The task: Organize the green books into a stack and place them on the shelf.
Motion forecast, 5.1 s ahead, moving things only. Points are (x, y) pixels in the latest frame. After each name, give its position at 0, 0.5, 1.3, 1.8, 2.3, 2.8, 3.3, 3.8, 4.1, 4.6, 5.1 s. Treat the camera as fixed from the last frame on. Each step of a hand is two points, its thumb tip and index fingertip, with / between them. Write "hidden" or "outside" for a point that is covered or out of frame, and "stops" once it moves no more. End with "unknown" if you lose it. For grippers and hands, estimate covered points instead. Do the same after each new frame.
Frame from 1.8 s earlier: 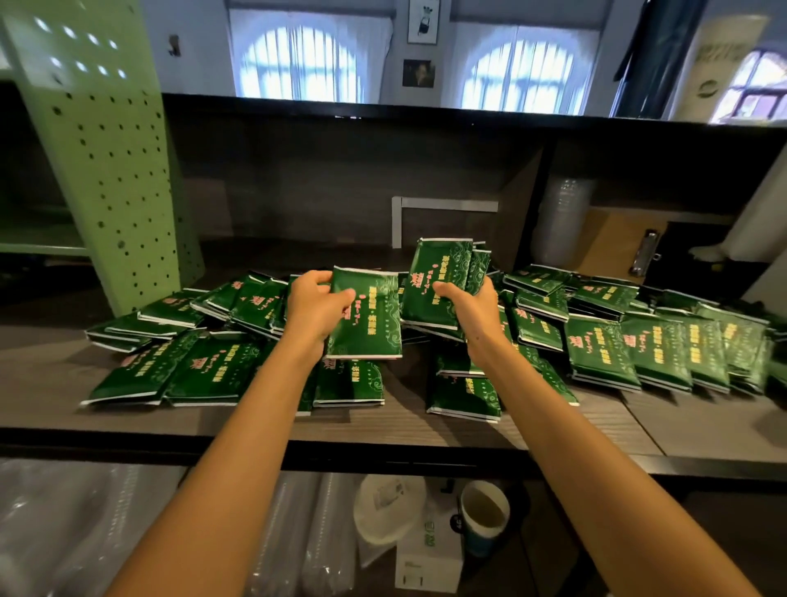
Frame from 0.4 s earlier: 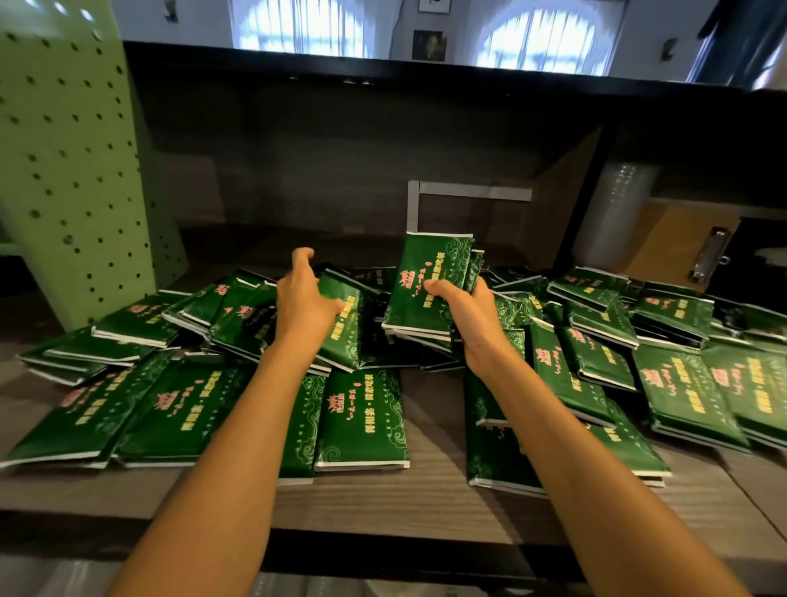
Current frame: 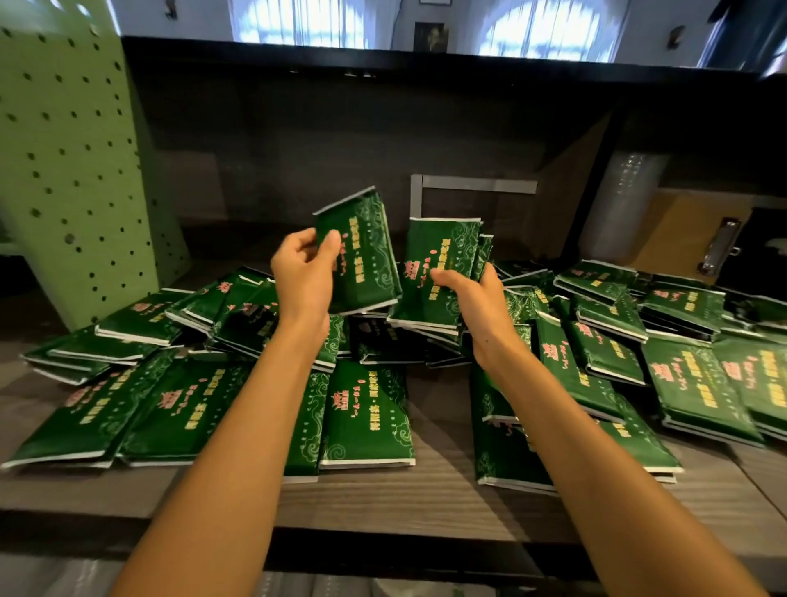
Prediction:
stack of green books: (439, 277) (431, 284) (433, 281) (434, 282) (410, 293) (405, 346) (434, 357) (434, 357) (448, 317) (403, 309) (428, 295)
green book: (359, 252) (412, 286) (425, 284) hidden hidden hidden hidden hidden hidden hidden hidden
green book: hidden (301, 321) (322, 295) (403, 288) (399, 302) hidden hidden hidden hidden hidden hidden
green book: (248, 314) (248, 314) (248, 314) (248, 314) (248, 314) (248, 314) (248, 314) (248, 314) (248, 314) (269, 316) (302, 260)
left hand: (333, 233)/(317, 227) (389, 258)/(381, 243) (314, 260)/(300, 274) (404, 276)/(399, 256) (394, 267)/(401, 255) (419, 326)/(369, 242) (454, 308)/(417, 228) (417, 269)/(424, 278) (353, 273)/(369, 287) (268, 325)/(247, 292) (289, 244)/(295, 254)
right hand: (432, 258)/(474, 250) (401, 278)/(417, 267) (414, 270)/(457, 256) (424, 262)/(457, 254) (399, 324)/(464, 237) (394, 384)/(431, 292) (414, 396)/(462, 298) (414, 397)/(435, 310) (426, 339)/(453, 298) (388, 299)/(402, 302) (406, 290)/(456, 271)

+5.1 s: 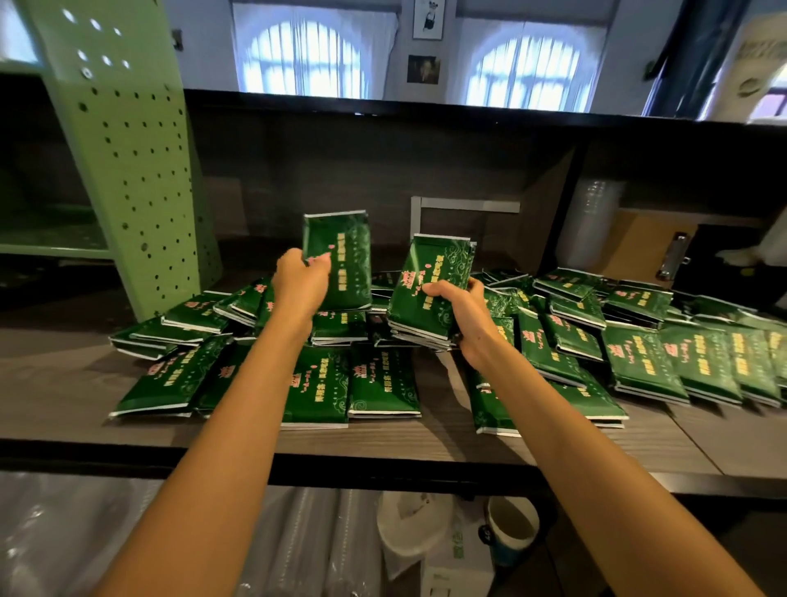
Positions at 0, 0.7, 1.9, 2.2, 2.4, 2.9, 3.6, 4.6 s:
stack of green books: (430, 291) (459, 304) (429, 347) (429, 347) (432, 348) (435, 352) (433, 341) (281, 191)
green book: (338, 260) (464, 308) hidden hidden hidden hidden hidden hidden
left hand: (322, 251)/(326, 259) (410, 281)/(423, 284) (422, 276)/(436, 284) (429, 294)/(427, 274) (420, 273)/(445, 296) (434, 270)/(435, 269) (425, 376)/(424, 328) (269, 152)/(299, 166)
right hand: (415, 284)/(452, 274) (445, 313)/(493, 290) (427, 368)/(458, 295) (432, 374)/(458, 301) (433, 373)/(461, 298) (433, 379)/(464, 305) (441, 378)/(442, 315) (295, 181)/(283, 209)

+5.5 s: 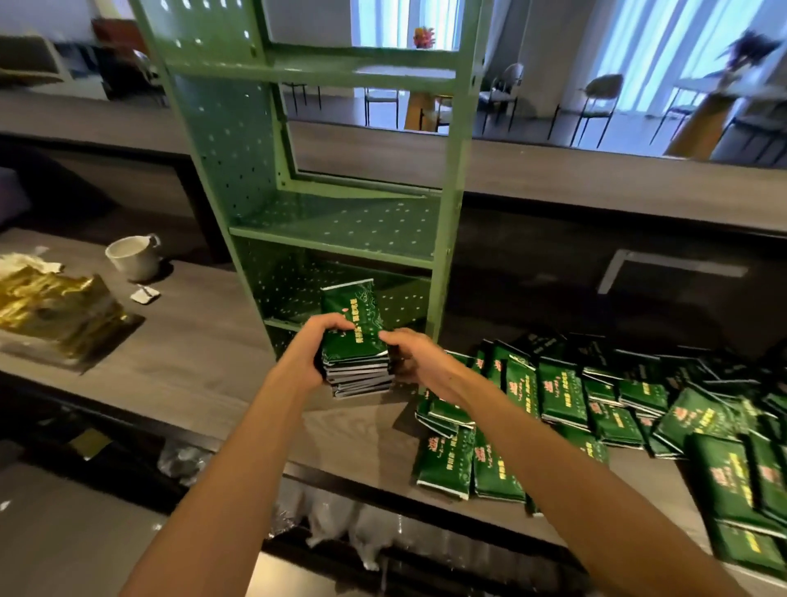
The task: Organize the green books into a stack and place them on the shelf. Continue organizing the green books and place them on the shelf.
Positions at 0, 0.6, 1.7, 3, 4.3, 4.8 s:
stack of green books: (354, 337) (390, 308) (409, 311) (400, 328) stops
stack of green books: hidden hidden hidden (602, 473) (607, 453) (617, 434)
left hand: (357, 330)/(363, 330) (388, 284)/(396, 290) (395, 285)/(413, 302) (592, 456)/(584, 459) (577, 432)/(570, 406) (575, 456)/(532, 428)
right hand: (372, 336)/(376, 340) (420, 348)/(435, 318) (421, 352)/(433, 320) (642, 479)/(626, 460) (616, 451)/(614, 458) (638, 436)/(641, 421)

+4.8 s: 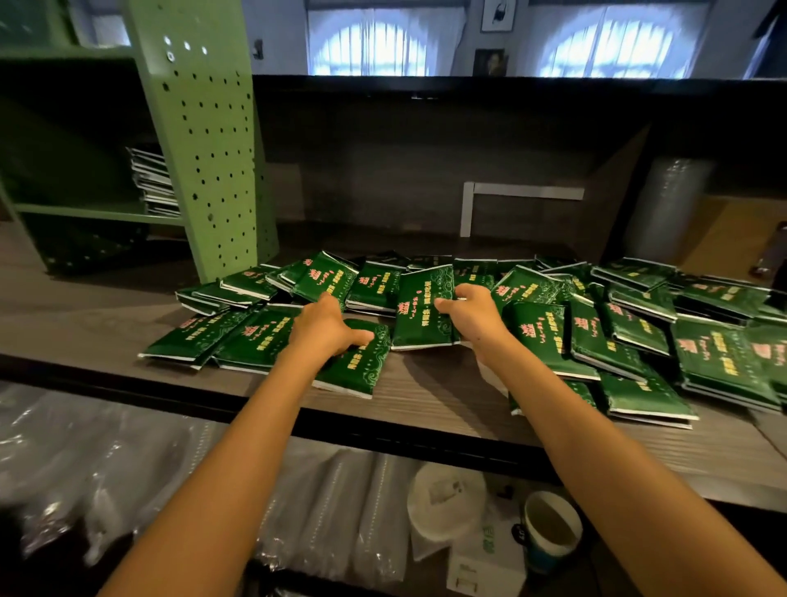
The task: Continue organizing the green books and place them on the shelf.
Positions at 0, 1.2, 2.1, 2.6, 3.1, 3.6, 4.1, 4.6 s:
stack of green books: (424, 306) (441, 280) (473, 279) (482, 280) (469, 281) (465, 284) stops
green book: (355, 358) (440, 274) hidden hidden hidden hidden hidden hidden
green book: (378, 287) hidden (376, 275) (452, 262) (470, 279) (465, 283) (466, 285) hidden
green book: hidden hidden hidden (367, 288) (385, 294) (384, 294) (388, 247) (464, 275)
left hand: (371, 332)/(329, 313) (420, 250)/(413, 244) (373, 275)/(348, 247) (430, 256)/(423, 235) (369, 277)/(348, 262) (396, 303)/(360, 293) (378, 249)/(361, 237) (446, 283)/(429, 266)
right hand: (438, 296)/(454, 295) (437, 263)/(438, 266) (468, 278)/(473, 267) (479, 267)/(476, 264) (468, 276)/(475, 267) (463, 281)/(469, 269) (462, 277)/(474, 273) (468, 251)/(477, 260)

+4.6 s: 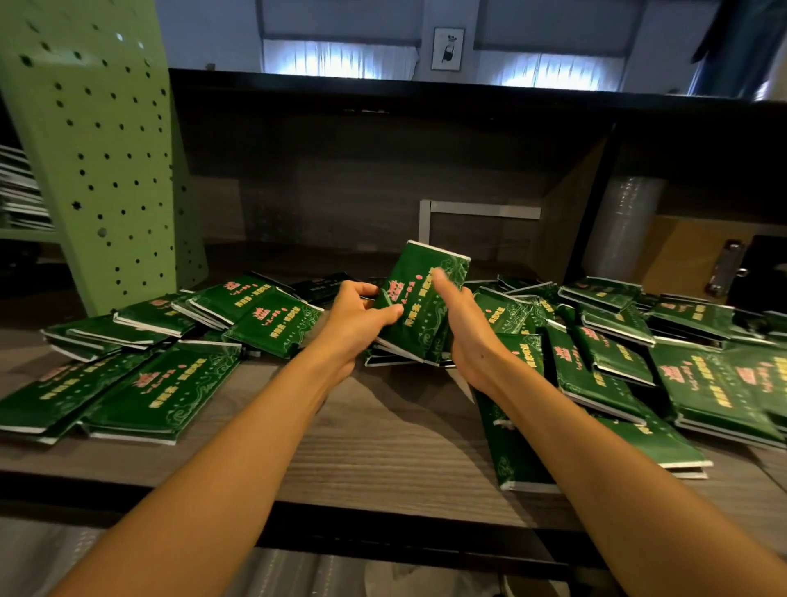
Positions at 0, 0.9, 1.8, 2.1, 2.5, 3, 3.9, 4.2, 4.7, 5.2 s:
stack of green books: (422, 308) (414, 307) (419, 306) (447, 297) (437, 302) (424, 311) (420, 307) (446, 295) (441, 298) (437, 302)
green book: (274, 322) (312, 311) (412, 306) (444, 297) (438, 304) (423, 316) hidden hidden hidden hidden
green book: hidden hidden hidden (394, 348) (372, 346) (330, 292) (413, 303) (438, 291) (435, 295) (431, 298)
green book: hidden hidden hidden hidden hidden hidden hidden (382, 292) (382, 292) (362, 299)
left hand: (402, 309)/(381, 289) (313, 296)/(287, 293) (363, 268)/(371, 270) (371, 317)/(353, 329) (360, 344)/(335, 331) (298, 290)/(282, 272) (406, 309)/(395, 290) (332, 307)/(330, 288) (356, 323)/(355, 325) (366, 329)/(324, 288)
right hand: (425, 271)/(436, 282) (411, 302)/(423, 289) (414, 295)/(425, 290) (448, 283)/(469, 288) (438, 288)/(461, 290) (412, 295)/(442, 290) (404, 302)/(423, 293) (440, 285)/(490, 285) (439, 284)/(486, 285) (433, 289)/(485, 283)

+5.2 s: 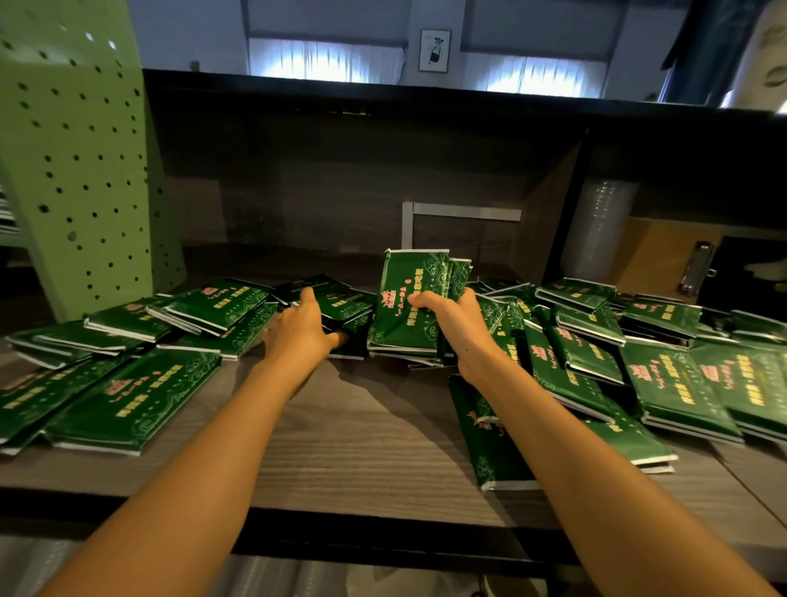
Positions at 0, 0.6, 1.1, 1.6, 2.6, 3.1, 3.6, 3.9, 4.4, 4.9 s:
stack of green books: (416, 304) (413, 304) (416, 304) (413, 299) (425, 297) (422, 299) (423, 298) (426, 297) (378, 309) (347, 335)
green book: (338, 303) (291, 279) (379, 291) (409, 292) (420, 290) (418, 292) (419, 291) hidden hidden hidden
green book: hidden (352, 319) (352, 319) (352, 319) (351, 314) (355, 324) (336, 264) (364, 288) (372, 310) (336, 346)
left hand: (346, 332)/(304, 291) (276, 263)/(268, 248) (380, 301)/(360, 273) (354, 282)/(371, 288) (345, 326)/(319, 322) (344, 337)/(317, 308) (346, 280)/(341, 263) (370, 287)/(370, 272) (372, 309)/(387, 291) (334, 259)/(382, 276)
right hand: (410, 292)/(463, 285) (409, 292)/(464, 291) (416, 283)/(469, 286) (409, 284)/(468, 282) (418, 283)/(468, 288) (415, 285)/(462, 286) (414, 280)/(457, 288) (406, 279)/(458, 279) (377, 331)/(409, 266) (354, 350)/(369, 282)

